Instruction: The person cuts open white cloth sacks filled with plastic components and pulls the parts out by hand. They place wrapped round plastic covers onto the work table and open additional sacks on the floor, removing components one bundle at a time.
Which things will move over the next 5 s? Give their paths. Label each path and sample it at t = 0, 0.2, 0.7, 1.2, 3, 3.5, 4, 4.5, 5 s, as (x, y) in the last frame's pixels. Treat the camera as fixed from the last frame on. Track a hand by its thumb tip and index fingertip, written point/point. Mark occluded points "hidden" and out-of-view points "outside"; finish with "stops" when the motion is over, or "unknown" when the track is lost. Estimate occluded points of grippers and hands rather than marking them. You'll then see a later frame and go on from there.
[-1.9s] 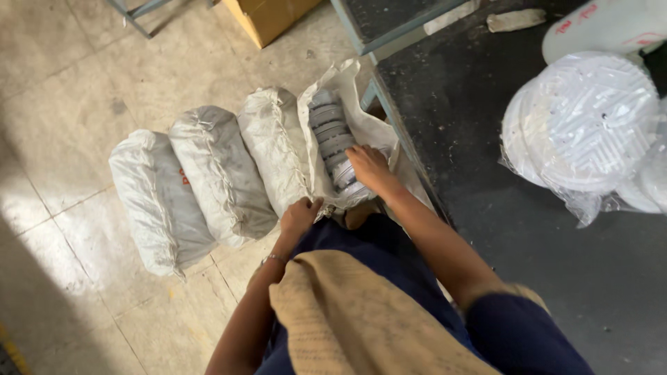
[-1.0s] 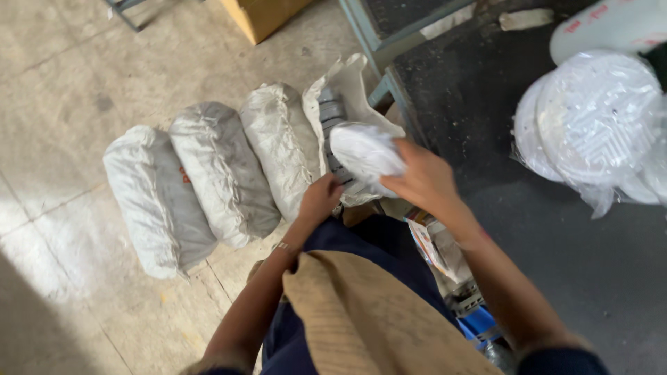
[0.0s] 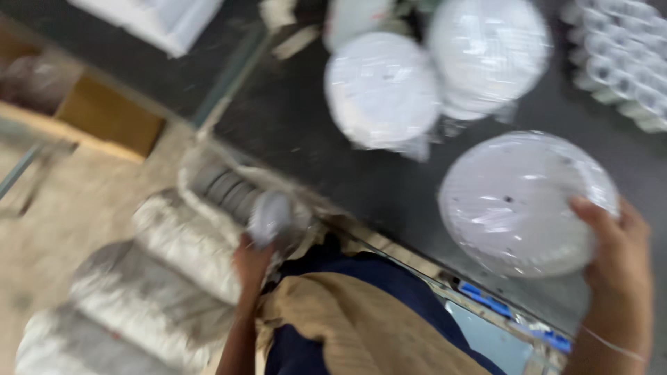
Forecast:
wrapped round white plastic cover: (526, 204) (531, 200) (494, 178) (507, 199) (527, 151) stops
wrapped round white plastic cover: (270, 218) (223, 244) (329, 141) (339, 68) (381, 75) stops
left hand: (274, 244)/(251, 236) (212, 274)/(189, 270) (243, 166)/(236, 152) (255, 77)/(251, 75) unknown
right hand: (577, 207)/(578, 192) (565, 203)/(562, 197) (522, 172)/(506, 166) (510, 203)/(496, 197) outside outside outside (515, 297)/(522, 289) (534, 260)/(535, 251)

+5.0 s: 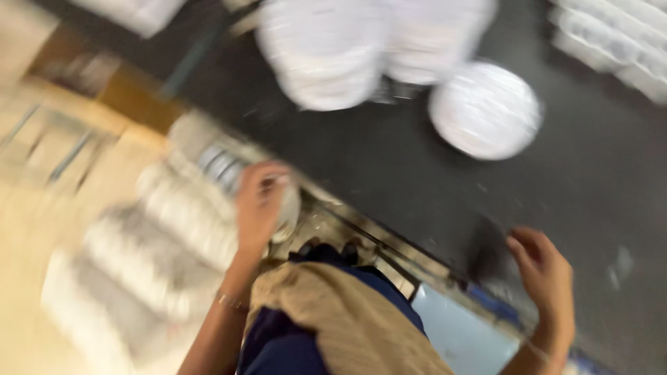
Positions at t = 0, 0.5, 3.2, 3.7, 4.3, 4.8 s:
small knife with wrapped handle: (244, 23) (244, 23) (243, 113) (148, 291) (106, 312) (113, 307)
stitched white sack of plastic parts: (89, 312) (89, 312) (80, 327) (77, 327) (61, 334) (64, 330)
left hand: (282, 181)/(280, 174) (297, 237)/(294, 232) (156, 298)/(160, 294) (167, 287)/(167, 282) (196, 325)/(178, 301) (198, 329)/(180, 302)
right hand: (512, 242)/(517, 233) (475, 154)/(479, 149) (296, 107)/(303, 88) (220, 272)/(221, 257) (183, 286)/(181, 271) (189, 282)/(183, 273)

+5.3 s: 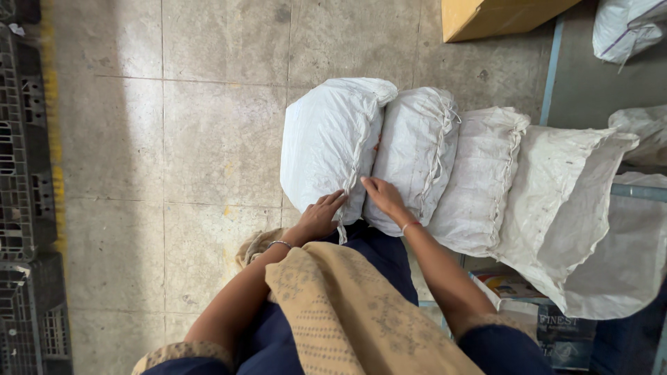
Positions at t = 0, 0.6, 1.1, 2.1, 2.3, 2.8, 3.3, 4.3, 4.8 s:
small knife with wrapped handle: (365, 182) (379, 155) (422, 220) (371, 170) (366, 172) (351, 169) (417, 213) (441, 279) (465, 291)
left hand: (334, 225)/(345, 196) (335, 219)/(344, 194) (356, 164)/(356, 155) (342, 203)/(352, 177) (340, 204)/(352, 178) (336, 219)/(347, 194) (332, 190)/(334, 182) (330, 171)/(325, 171) (298, 159)/(298, 161)
right hand: (360, 175)/(363, 181) (385, 147)/(380, 168) (422, 222)/(414, 235) (373, 173)/(385, 174) (372, 173)/(381, 178) (356, 163)/(360, 174) (426, 212)/(418, 230) (452, 274)/(441, 295) (475, 293)/(459, 313)

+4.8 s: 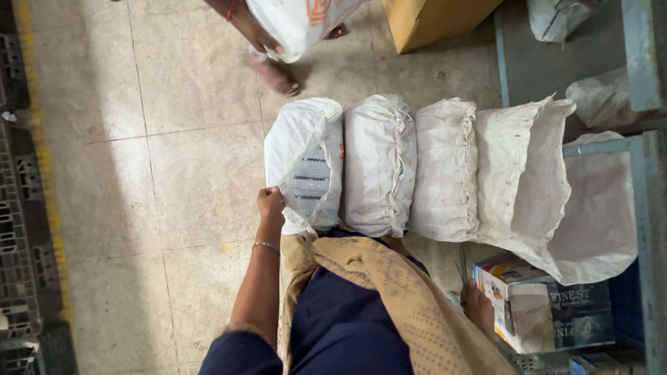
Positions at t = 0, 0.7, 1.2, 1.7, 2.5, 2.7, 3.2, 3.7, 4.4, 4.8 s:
small knife with wrapped handle: (465, 281) hidden hidden hidden hidden hidden (445, 244) (435, 277) stops
left hand: (280, 183)/(280, 186) (328, 136)/(325, 128) (316, 116)/(329, 102) (324, 110)/(323, 112) (307, 89)/(309, 91) (194, 57)/(202, 48) (328, 223)/(332, 207) (315, 224)/(321, 222) (308, 223)/(308, 215) (312, 226)/(310, 226)
right hand: (473, 281)/(463, 304) (482, 294)/(470, 311) (481, 298)/(468, 318) (482, 325)/(469, 334) (481, 325)/(465, 343) (477, 307)/(465, 328) (457, 245)/(455, 264) (443, 275)/(440, 295) (440, 279)/(436, 299) (439, 274)/(437, 293)

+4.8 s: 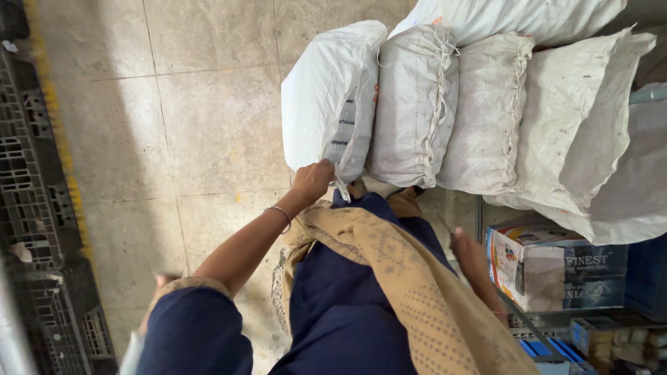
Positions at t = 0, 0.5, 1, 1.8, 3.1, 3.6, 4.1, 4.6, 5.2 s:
small knife with wrapped handle: (451, 231) (457, 235) (456, 237) (441, 247) (447, 241) (469, 259) (479, 242) (467, 259) (458, 246)
left hand: (333, 176)/(330, 177) (341, 168)/(334, 165) (332, 159)/(333, 163) (348, 168)/(350, 167) (323, 119)/(318, 101) (293, 60)/(293, 51) (359, 74)/(363, 71) (349, 62)/(352, 39) (314, 103)/(306, 111)
right hand: (460, 231)/(455, 249) (466, 231)/(460, 253) (465, 233)/(459, 253) (447, 239)/(443, 253) (457, 238)/(450, 250) (478, 257)/(467, 272) (493, 245)/(480, 267) (479, 262)/(467, 280) (470, 247)/(459, 262)

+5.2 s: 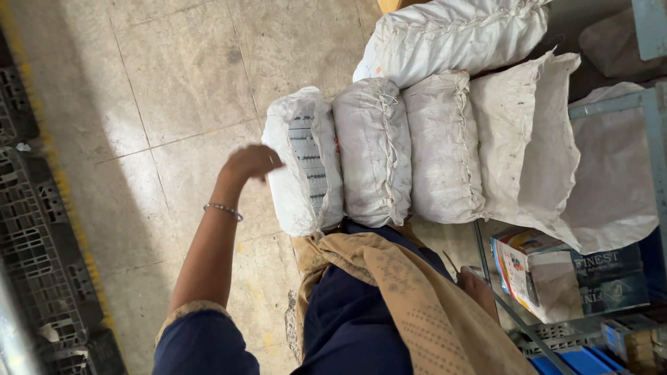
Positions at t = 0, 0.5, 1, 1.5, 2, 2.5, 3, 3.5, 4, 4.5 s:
small knife with wrapped handle: (454, 269) (475, 279) (469, 294) (472, 283) (468, 277) (465, 272) (449, 268) (475, 290) (477, 288) (466, 285)
left hand: (283, 160)/(279, 167) (314, 101)/(296, 85) (310, 96)/(308, 95) (303, 123)/(302, 129) (298, 136)/(299, 135) (274, 88)/(281, 89) (267, 92)/(265, 93) (294, 96)/(296, 93) (285, 104)/(297, 104) (205, 25)/(201, 13)
right hand: (465, 269)/(460, 284) (484, 279)/(473, 297) (479, 295)/(467, 313) (482, 283)/(471, 303) (480, 277)/(469, 295) (476, 270)/(466, 289) (459, 265)/(452, 282) (484, 287)/(471, 305) (487, 286)/(474, 309) (476, 283)/(466, 300)

